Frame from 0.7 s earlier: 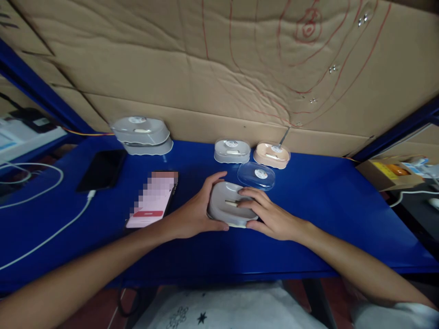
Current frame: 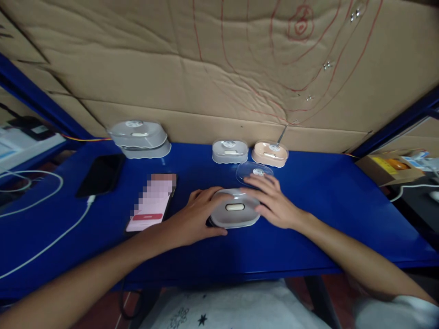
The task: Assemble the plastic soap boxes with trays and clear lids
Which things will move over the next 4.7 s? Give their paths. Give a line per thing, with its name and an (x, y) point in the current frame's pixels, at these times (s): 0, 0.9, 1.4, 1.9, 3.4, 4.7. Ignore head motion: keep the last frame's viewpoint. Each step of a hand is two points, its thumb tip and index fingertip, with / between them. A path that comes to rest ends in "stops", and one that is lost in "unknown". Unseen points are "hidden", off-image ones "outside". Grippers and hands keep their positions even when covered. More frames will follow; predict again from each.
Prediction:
grey soap box tray: (235, 208) (230, 198) (231, 200) (229, 200) (313, 167) (269, 154)
clear lid with sticker: (254, 173) (232, 192) (233, 196) (231, 194) (315, 161) (270, 148)
grey soap box tray: (230, 154) (230, 154) (230, 154) (230, 154) (228, 168) (236, 204)
clear lid with sticker: (230, 148) (230, 148) (230, 148) (230, 148) (229, 161) (246, 178)
left hand: (223, 230)/(234, 198) (229, 216)/(218, 174) (228, 220)/(224, 179) (227, 220)/(224, 179) (218, 178)/(226, 163) (222, 223)/(223, 182)
right hand: (251, 208)/(240, 190) (252, 209)/(240, 189) (249, 215)/(236, 196) (248, 214)/(235, 193) (323, 176)/(323, 161) (256, 192)/(250, 176)

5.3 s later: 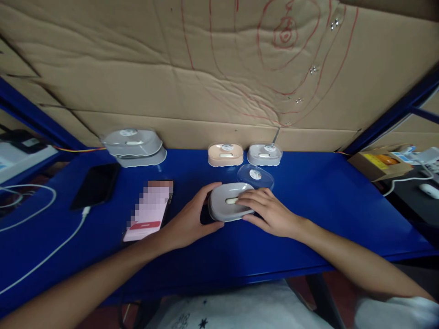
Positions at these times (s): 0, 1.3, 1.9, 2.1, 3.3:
grey soap box tray: (231, 202) (248, 184) (232, 197) (231, 196) (228, 204)
cream soap box base: (232, 201) (223, 196) (226, 213) (228, 213) (233, 202)
left hand: (223, 223)/(220, 185) (219, 207)/(213, 176) (222, 218)/(219, 180) (219, 204)/(218, 181) (212, 192)/(219, 184)
right hand: (242, 222)/(233, 204) (255, 201)/(255, 200) (248, 218)/(245, 210) (248, 213)/(244, 206) (243, 224)/(231, 217)

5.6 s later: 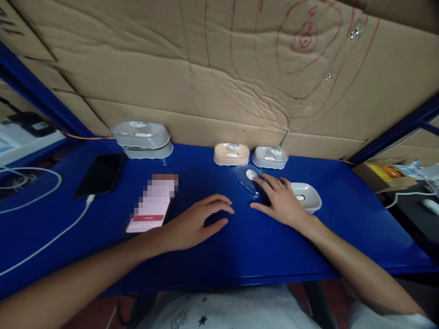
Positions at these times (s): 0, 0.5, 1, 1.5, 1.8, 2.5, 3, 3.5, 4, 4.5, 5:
grey soap box tray: (304, 196) (304, 196) (288, 199) (253, 203) (253, 203) (258, 208) (257, 207) (298, 181) (289, 163) (280, 160) (280, 160)
clear lid with sticker: (251, 179) (237, 201) (229, 205) (238, 214) (259, 192) (257, 203) (258, 201) (300, 176) (290, 157) (281, 155) (281, 155)
left hand: (227, 218)/(235, 216) (225, 220)/(232, 214) (217, 220)/(229, 196) (227, 233)/(236, 203) (227, 223)/(235, 195) (226, 230)/(241, 219) (226, 227)/(241, 212) (223, 227)/(236, 217) (223, 226)/(234, 218) (222, 224)/(233, 215) (220, 216)/(229, 205)
right hand: (255, 200)/(258, 175) (254, 218)/(254, 206) (279, 183)/(284, 184) (254, 235)/(250, 192) (268, 213)/(263, 183) (273, 227)/(261, 186) (270, 224)/(259, 185) (305, 192)/(304, 171) (295, 174)/(299, 155) (287, 172)/(295, 153) (273, 187)/(269, 184)

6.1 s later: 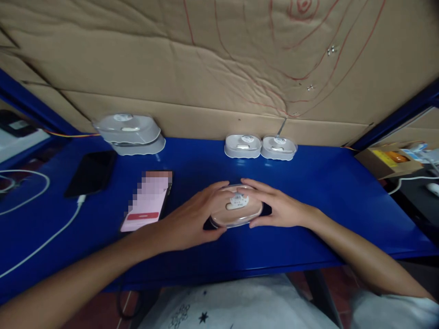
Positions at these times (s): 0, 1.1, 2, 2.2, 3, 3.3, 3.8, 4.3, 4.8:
peach soap box tray: (235, 207) (235, 189) (232, 189) (268, 154) (230, 194) (232, 198) (271, 169) (226, 200) (226, 196)
clear lid with sticker: (237, 202) (256, 169) (256, 169) (256, 169) (256, 169) (256, 169) (256, 169) (255, 170) (230, 191)
cream soap box base: hidden (233, 201) (231, 208) (230, 196) (232, 195) (234, 197) (273, 169) (229, 199) hidden
left hand: (222, 224)/(233, 189) (225, 213)/(217, 168) (229, 219)/(222, 174) (225, 217)/(222, 176) (226, 217)/(223, 177) (224, 215)/(226, 179) (226, 219)/(225, 177) (219, 198)/(224, 180) (211, 179)/(225, 178)
right hand: (252, 225)/(240, 186) (254, 205)/(238, 192) (255, 202)/(243, 190) (284, 158)/(267, 159) (248, 215)/(233, 195) (247, 226)/(236, 189) (279, 197)/(278, 159) (264, 183)/(263, 160) (252, 212)/(243, 182)

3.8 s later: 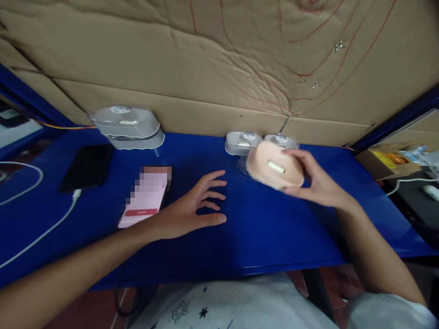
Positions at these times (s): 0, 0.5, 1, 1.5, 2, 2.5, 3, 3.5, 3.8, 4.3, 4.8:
grey soap box tray: (243, 144) (243, 144) (243, 144) (243, 144) (243, 144) (243, 144) (243, 144) (243, 144) (243, 144) (222, 193) (229, 213)
clear lid with sticker: (244, 139) (244, 139) (244, 139) (244, 139) (244, 139) (244, 139) (244, 139) (244, 139) (244, 139) (224, 187) (230, 204)
peach soap box tray: (275, 167) (229, 198) (229, 193) (227, 197) (225, 198) (231, 202) (308, 169) (302, 150) stops
clear lid with sticker: (244, 166) (257, 168) (232, 188) (230, 191) (229, 193) (234, 197) (310, 164) (302, 145) stops
cream soap box base: (276, 167) (230, 197) hidden hidden hidden hidden hidden hidden hidden hidden hidden
left hand: (227, 216)/(226, 174) (220, 195)/(225, 177) (212, 176)/(226, 175) (216, 181)/(227, 174) (218, 182)/(228, 174) (220, 186)/(227, 178) (223, 213)/(230, 202) (221, 217)/(232, 208) (222, 215)/(232, 205) (219, 205)/(223, 174) (225, 223)/(231, 187)
right hand: (280, 196)/(281, 157) (265, 181)/(264, 158) (252, 210)/(245, 179) (253, 214)/(245, 183) (253, 213)/(244, 185) (253, 219)/(244, 186) (319, 177)/(315, 158) (313, 157)/(313, 142) (271, 156)/(272, 134) (232, 207)/(223, 187) (237, 227)/(227, 200)

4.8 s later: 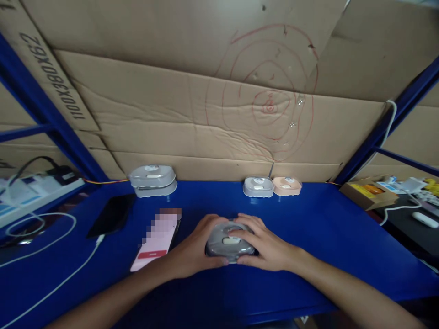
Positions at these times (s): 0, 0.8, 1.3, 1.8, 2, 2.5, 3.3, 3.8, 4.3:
grey soap box tray: (230, 243) (228, 237) (237, 212) (249, 197) (230, 221) (232, 228) (228, 223) (236, 227) (312, 203)
clear lid with sticker: (231, 238) (244, 208) (249, 202) (249, 202) (249, 202) (246, 204) (229, 217) (237, 222) (313, 198)
cream soap box base: hidden (228, 236) (226, 235) (227, 220) (226, 237) (231, 229) hidden hidden hidden
left hand: (227, 261)/(232, 223) (221, 261)/(225, 216) (219, 252)/(216, 203) (223, 233)/(211, 196) (224, 241)/(215, 197) (224, 242)/(221, 208) (225, 238)/(219, 205) (225, 246)/(222, 209) (223, 246)/(229, 227)
right hand: (239, 263)/(229, 235) (243, 241)/(234, 222) (249, 225)/(242, 219) (258, 212)/(247, 206) (243, 242)/(231, 222) (250, 218)/(246, 200) (246, 233)/(237, 211) (247, 243)/(236, 219) (327, 203)/(318, 194)

